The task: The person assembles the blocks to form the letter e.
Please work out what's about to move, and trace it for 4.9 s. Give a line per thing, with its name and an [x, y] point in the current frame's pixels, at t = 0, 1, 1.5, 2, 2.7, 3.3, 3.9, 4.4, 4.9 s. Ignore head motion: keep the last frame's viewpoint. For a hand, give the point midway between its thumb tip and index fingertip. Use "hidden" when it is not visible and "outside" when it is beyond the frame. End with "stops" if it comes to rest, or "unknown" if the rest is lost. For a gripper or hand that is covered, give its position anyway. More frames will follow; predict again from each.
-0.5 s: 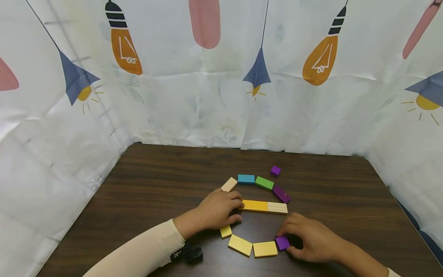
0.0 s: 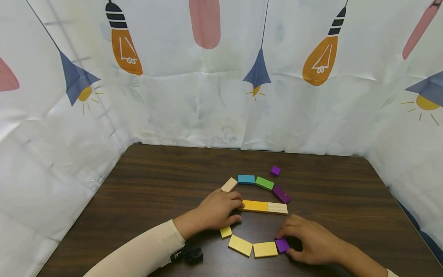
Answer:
small purple square block: [276, 171] [276, 171] [276, 171] [276, 171] [276, 171] [275, 172] [277, 176] [283, 177] [288, 185]
right hand: [272, 250] [276, 212] [278, 192] [276, 179] [269, 173] [269, 175] [270, 178] [274, 179] [279, 188]

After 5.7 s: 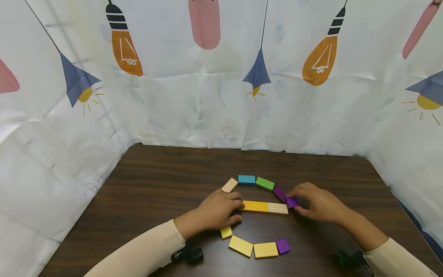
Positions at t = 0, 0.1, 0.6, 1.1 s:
small purple square block: [292, 202] [292, 205] [294, 220] [292, 232]
right hand: [283, 206] [283, 208] [284, 223] [283, 235]

